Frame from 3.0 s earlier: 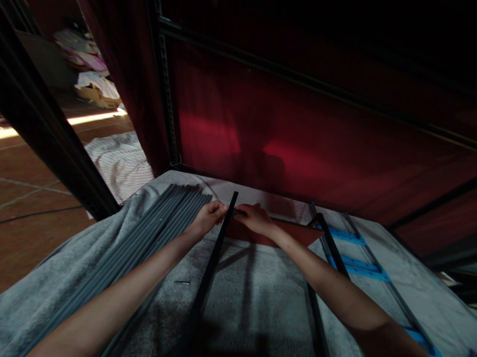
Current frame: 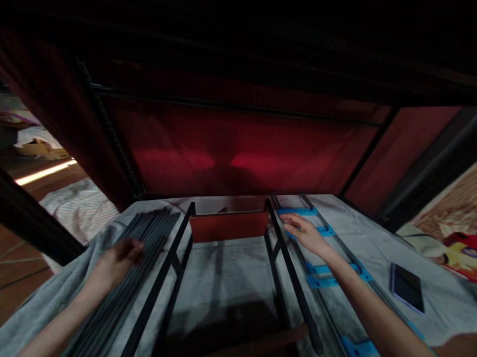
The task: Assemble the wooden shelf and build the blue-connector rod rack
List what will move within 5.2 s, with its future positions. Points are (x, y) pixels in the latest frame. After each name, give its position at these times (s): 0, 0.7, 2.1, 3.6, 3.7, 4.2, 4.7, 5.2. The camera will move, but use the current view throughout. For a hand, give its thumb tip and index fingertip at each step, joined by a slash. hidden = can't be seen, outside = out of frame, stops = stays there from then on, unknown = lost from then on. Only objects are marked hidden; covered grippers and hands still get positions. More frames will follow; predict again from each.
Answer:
wooden shelf with black metal frame: (227, 278) (227, 278) (215, 261) (218, 263) (218, 262) (219, 264) stops
small metal screw: hidden (290, 236) (281, 211) hidden hidden hidden hidden hidden
left hand: (149, 245)/(143, 253) (287, 240)/(286, 237) (262, 215)/(264, 211) (262, 214)/(265, 213) (262, 215)/(265, 213) (265, 215)/(266, 214) (265, 215)/(267, 207) (266, 215)/(270, 208)
right hand: (285, 225)/(279, 218) (287, 233)/(282, 236) (278, 211)/(277, 213) unknown

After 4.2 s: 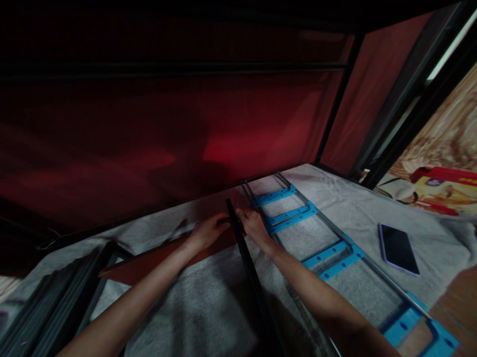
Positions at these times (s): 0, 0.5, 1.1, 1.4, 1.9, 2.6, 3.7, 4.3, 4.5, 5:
left hand: (228, 224)/(231, 219) (228, 223)/(231, 210) (229, 223)/(235, 210) (230, 223)/(236, 210) (229, 223)/(236, 210) (229, 223)/(235, 209) (229, 222)/(235, 210) stops

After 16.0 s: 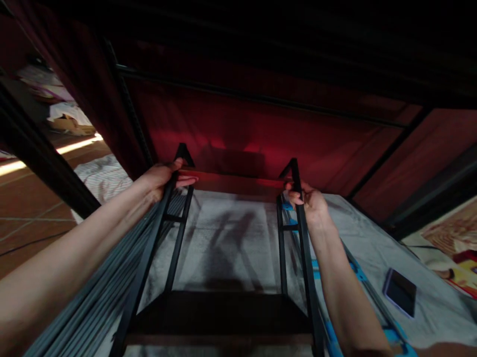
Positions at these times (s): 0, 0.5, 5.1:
wooden shelf with black metal frame: (227, 248) (229, 232) hidden
left hand: (182, 162)/(187, 168) (109, 160)/(147, 171) unknown
right hand: (297, 183)/(293, 181) (349, 191)/(329, 186) (344, 256)/(335, 247)

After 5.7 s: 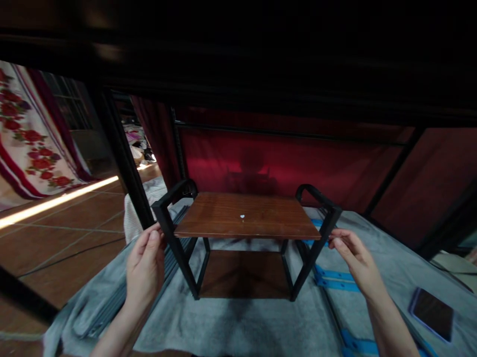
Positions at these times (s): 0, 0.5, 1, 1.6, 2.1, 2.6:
left hand: (159, 232)/(162, 225) (158, 244)/(163, 249) (156, 236)/(160, 237) (167, 233)/(170, 231) (167, 213)/(165, 212) (192, 189)/(191, 190)
right hand: (335, 240)/(332, 238) (344, 263)/(341, 267) (346, 267)/(345, 267) (339, 243)/(335, 239) (334, 235)/(330, 231) (309, 201)/(306, 202)

